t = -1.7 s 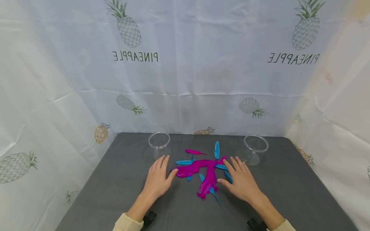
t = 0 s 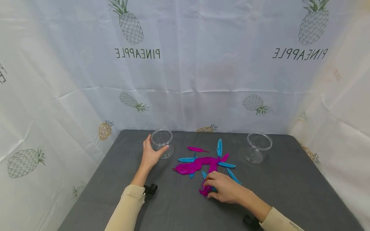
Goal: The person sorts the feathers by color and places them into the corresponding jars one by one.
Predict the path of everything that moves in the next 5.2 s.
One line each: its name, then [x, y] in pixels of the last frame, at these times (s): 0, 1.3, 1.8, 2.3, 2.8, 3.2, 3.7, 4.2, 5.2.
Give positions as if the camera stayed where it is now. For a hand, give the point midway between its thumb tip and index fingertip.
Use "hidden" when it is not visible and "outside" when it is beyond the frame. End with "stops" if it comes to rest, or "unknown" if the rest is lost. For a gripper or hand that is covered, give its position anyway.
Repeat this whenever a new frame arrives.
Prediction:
clear plastic jar: [163, 144] [164, 146] [163, 149] [163, 152] [163, 154] [163, 154] [164, 156] stops
magenta feather: [206, 189] hidden [213, 172] [209, 172] [211, 167] [210, 162] [209, 160] [204, 154] [182, 137]
left hand: [157, 141] [159, 140] [158, 144] [159, 148] [159, 150] [159, 150] [161, 152] stops
right hand: [206, 196] [204, 199] [203, 194] [202, 175] [205, 164] [207, 158] [209, 156] [206, 149] [185, 131]

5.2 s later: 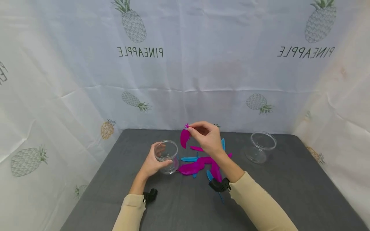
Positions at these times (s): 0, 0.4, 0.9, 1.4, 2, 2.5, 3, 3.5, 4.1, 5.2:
magenta feather: [185, 137] [176, 139] [168, 147] [167, 153] [166, 160] [171, 164] stops
right hand: [189, 130] [179, 132] [169, 140] [163, 149] [163, 150] [171, 148] [188, 150] [201, 154] [196, 160] [176, 173]

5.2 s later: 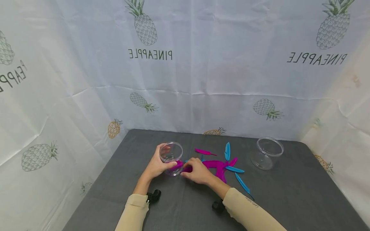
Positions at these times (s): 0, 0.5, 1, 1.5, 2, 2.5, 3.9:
broad magenta feather: [188, 169] [187, 171] [190, 169] [194, 160] [194, 159] [193, 152] [172, 155]
right hand: [181, 174] [182, 177] [183, 174] [185, 163] [189, 151] [189, 140] [169, 149]

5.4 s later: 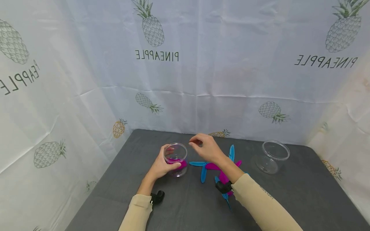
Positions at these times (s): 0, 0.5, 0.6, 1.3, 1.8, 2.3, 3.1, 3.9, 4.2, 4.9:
slender magenta feather: [214, 166] [214, 166] [214, 166] [214, 166] [214, 166] [214, 166] [218, 166] [219, 164] [216, 161] [202, 151]
right hand: [189, 145] [204, 148] [207, 148] [226, 158] [231, 161] [232, 166] [233, 166] [232, 159] [228, 155] [216, 146]

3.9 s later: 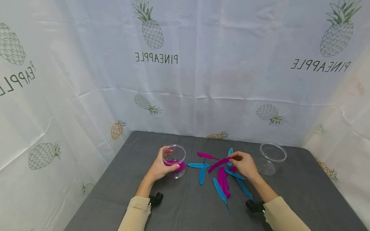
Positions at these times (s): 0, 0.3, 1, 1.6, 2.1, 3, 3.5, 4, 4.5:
slender magenta feather: [218, 164] [215, 161] [202, 151] [194, 145] [183, 142] [176, 157] [176, 164] stops
right hand: [230, 160] [226, 157] [215, 148] [207, 141] [194, 138] [177, 152] [177, 152] [185, 147] [198, 152]

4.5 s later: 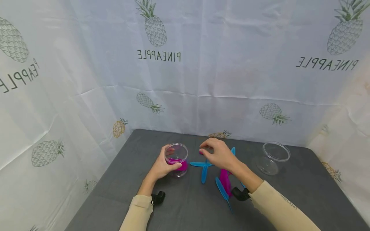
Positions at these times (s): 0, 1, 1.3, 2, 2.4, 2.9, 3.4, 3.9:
fluffy magenta feather: [225, 180] [225, 180] [225, 180] [225, 180] [225, 181] [226, 179] [230, 172] [228, 165]
right hand: [200, 152] [222, 171] [226, 178] [226, 190] [226, 192] [226, 187] [228, 177] [227, 166]

